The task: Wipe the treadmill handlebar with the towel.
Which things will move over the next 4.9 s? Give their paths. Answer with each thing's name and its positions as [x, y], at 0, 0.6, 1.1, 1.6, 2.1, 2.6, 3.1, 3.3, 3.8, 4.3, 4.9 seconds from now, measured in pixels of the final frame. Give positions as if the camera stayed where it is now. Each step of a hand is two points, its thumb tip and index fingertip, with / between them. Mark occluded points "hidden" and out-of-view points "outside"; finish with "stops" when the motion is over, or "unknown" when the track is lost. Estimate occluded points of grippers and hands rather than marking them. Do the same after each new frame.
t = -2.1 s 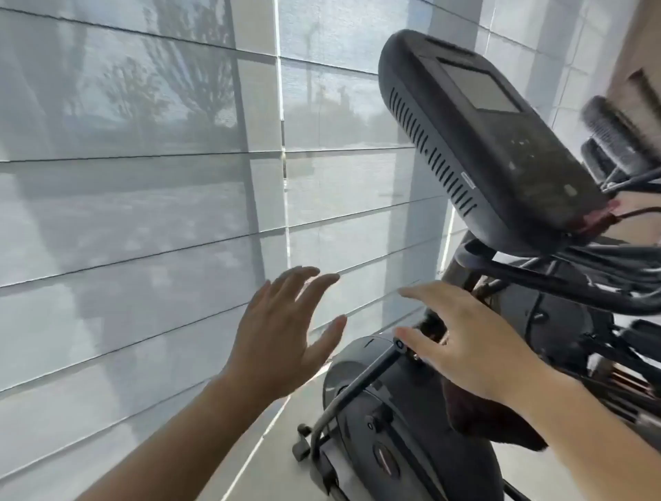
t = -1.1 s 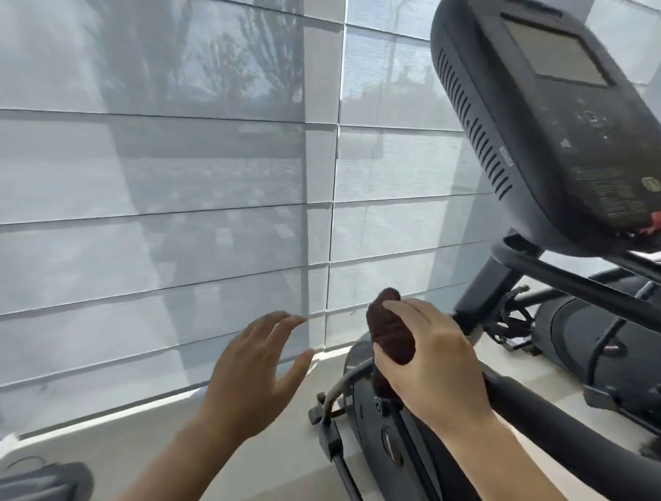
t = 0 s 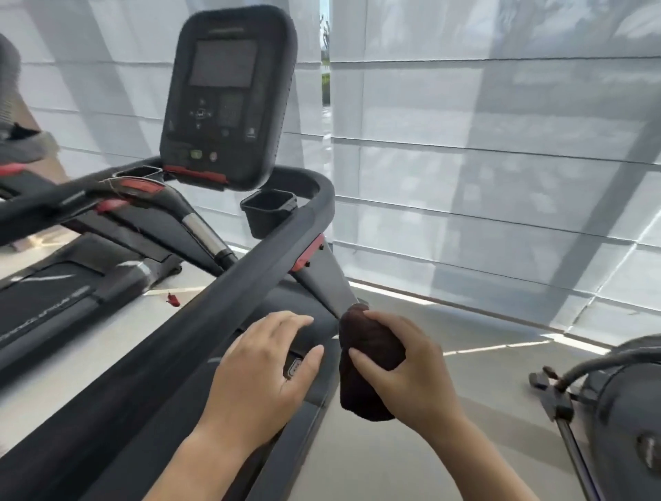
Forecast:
dark brown towel: [369, 361] outside outside outside outside outside outside [4, 420] [7, 449] [10, 444] [111, 335]
left hand: [319, 350]/[316, 320] outside outside outside outside/[13, 353] outside [82, 371]/[127, 356] [117, 367]/[172, 347] [111, 355]/[177, 357] [115, 352]/[176, 352] [151, 329]/[190, 319]
right hand: [354, 357]/[358, 318] outside outside outside/[37, 381] outside/[61, 365] outside/[15, 440] [4, 424]/[63, 422] [25, 390]/[93, 396] [55, 395]/[76, 419] [56, 393]/[79, 418] [130, 320]/[170, 317]

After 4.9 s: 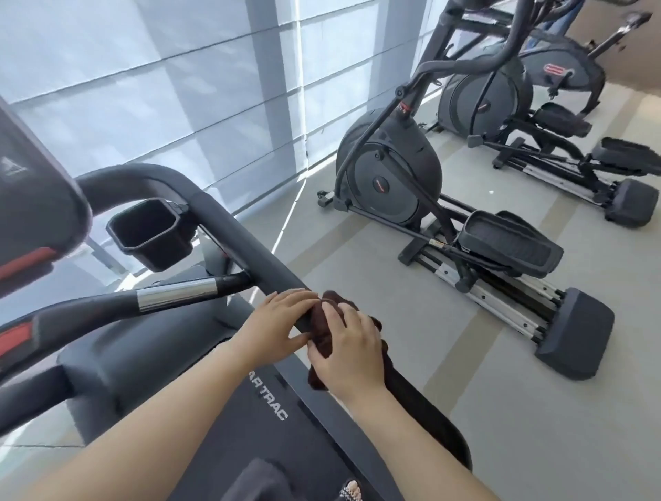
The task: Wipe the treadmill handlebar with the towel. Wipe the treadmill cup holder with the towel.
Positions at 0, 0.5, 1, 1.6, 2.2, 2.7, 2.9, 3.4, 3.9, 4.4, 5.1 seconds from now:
dark brown towel: [341, 336] [294, 291] [277, 275] [255, 259] [240, 244] [167, 213] [143, 220] [150, 215] [135, 213] [127, 213] [107, 236]
left hand: [314, 333]/[322, 299] [193, 286]/[195, 273] [196, 300]/[179, 297] [176, 276]/[166, 283] [149, 276]/[143, 293] [82, 259]/[88, 265] [74, 255]/[81, 257] [62, 267]/[45, 251] [69, 273]/[46, 251] [65, 269]/[44, 246] [62, 265]/[44, 245]
right hand: [309, 341]/[325, 304] [268, 308]/[279, 274] [254, 289]/[265, 257] [235, 273]/[244, 238] [224, 263]/[226, 230] [155, 222]/[159, 190] [132, 224]/[135, 198] [138, 230]/[138, 205] [121, 202]/[116, 186] [114, 206]/[111, 192] [102, 255]/[95, 233]

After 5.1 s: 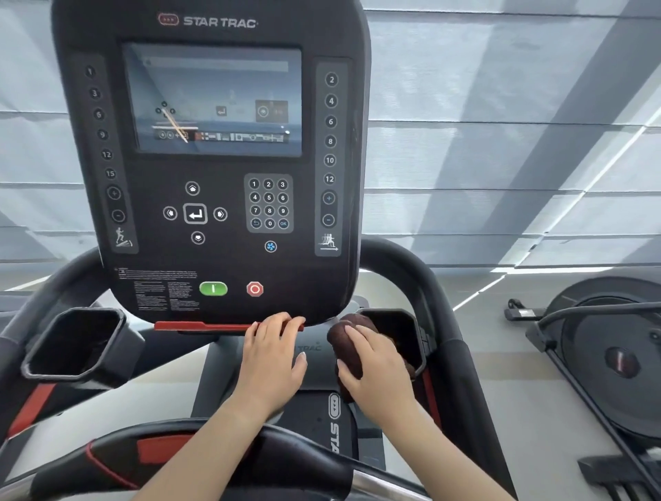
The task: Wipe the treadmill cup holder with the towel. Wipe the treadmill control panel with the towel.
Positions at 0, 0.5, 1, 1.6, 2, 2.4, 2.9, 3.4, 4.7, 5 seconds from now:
dark brown towel: [353, 345] [361, 355] [383, 362] [371, 362] [366, 359] [359, 391] [362, 485] [374, 484] [262, 449] [255, 447]
left hand: [303, 350]/[302, 318] [305, 351]/[302, 315] [305, 353]/[301, 318] [302, 356]/[301, 320] [301, 356]/[300, 318] [295, 373]/[297, 347] [269, 418]/[254, 448] [266, 418]/[255, 443] [178, 423]/[176, 429] [174, 422]/[176, 428]
right hand: [338, 365]/[345, 332] [351, 366]/[356, 333] [348, 383]/[354, 355] [355, 381]/[363, 342] [352, 378]/[355, 343] [346, 396]/[347, 356] [346, 497]/[351, 446] [349, 498]/[359, 449] [235, 480]/[242, 421] [216, 452]/[232, 408]

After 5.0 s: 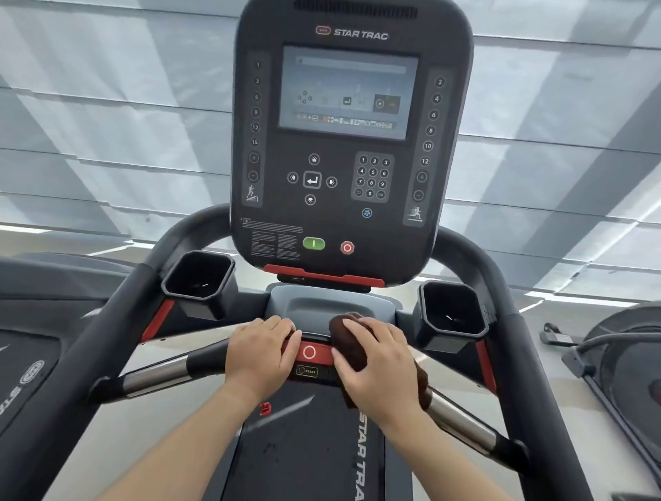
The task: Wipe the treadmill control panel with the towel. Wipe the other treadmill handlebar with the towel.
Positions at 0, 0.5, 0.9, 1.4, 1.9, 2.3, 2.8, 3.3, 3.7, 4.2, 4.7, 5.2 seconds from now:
dark brown towel: [364, 353] [322, 353] [314, 349] [295, 347] [178, 364] [181, 365] [146, 374] [142, 379] [181, 362] [206, 360] [167, 328] [184, 256]
left hand: [295, 331]/[289, 341] [229, 341]/[223, 356] [228, 343]/[222, 352] [213, 354]/[219, 342] [80, 388]/[79, 360] [74, 419]/[69, 374] [70, 407]/[62, 366] [70, 407]/[64, 366] [71, 407]/[65, 366] [74, 412]/[64, 371] [105, 357]/[93, 326] [140, 287]/[133, 264]
right hand: [335, 351]/[344, 324] [284, 372]/[290, 340] [281, 359]/[295, 325] [271, 349]/[279, 322] [131, 379]/[139, 350] [146, 392]/[151, 363] [113, 411]/[116, 383] [99, 388]/[120, 355] [152, 382]/[159, 353] [182, 383]/[187, 349] [153, 322]/[159, 295] [159, 250]/[171, 233]

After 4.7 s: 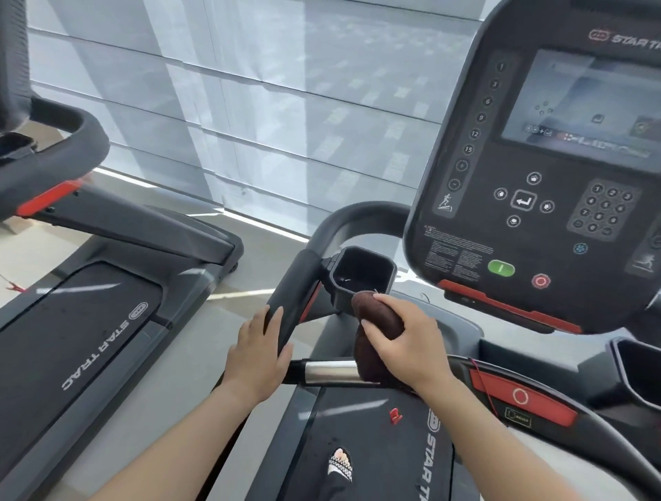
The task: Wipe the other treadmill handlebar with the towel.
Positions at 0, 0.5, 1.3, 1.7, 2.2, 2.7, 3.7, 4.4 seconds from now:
dark brown towel: [377, 333] [357, 252] [363, 261] [352, 282] [366, 280] [379, 279] [323, 233] [313, 256]
left hand: [289, 339]/[277, 305] [310, 273]/[303, 249] [309, 271]/[303, 249] [304, 268]/[304, 251] [304, 268]/[303, 251] [304, 267]/[304, 250] [288, 292]/[283, 285] [287, 289]/[283, 290]
right hand: [365, 324]/[369, 296] [337, 242]/[344, 225] [355, 254]/[355, 240] [340, 301]/[335, 279] [360, 293]/[354, 267] [368, 278]/[374, 260] [317, 233]/[315, 214] [299, 259]/[295, 243]

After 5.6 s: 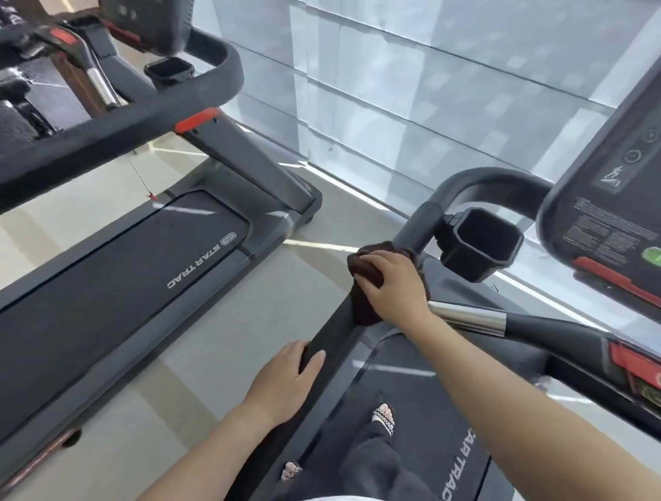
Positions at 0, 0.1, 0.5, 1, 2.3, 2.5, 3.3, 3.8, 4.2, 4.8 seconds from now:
dark brown towel: [377, 279] [355, 306] [353, 302] [344, 326] [207, 495] [243, 448] outside outside [232, 469] [323, 361]
left hand: [321, 350]/[318, 342] [316, 358]/[316, 352] [292, 383]/[287, 377] [292, 383]/[285, 378] outside outside [114, 483]/[138, 464] outside outside/[154, 487] [263, 436]/[262, 411]
right hand: [356, 276]/[360, 262] [333, 314]/[335, 294] [321, 306]/[330, 286] [319, 358]/[321, 317] outside/[190, 470] [208, 435]/[226, 413] outside [186, 486]/[234, 457] [215, 451]/[247, 417] [275, 358]/[319, 316]

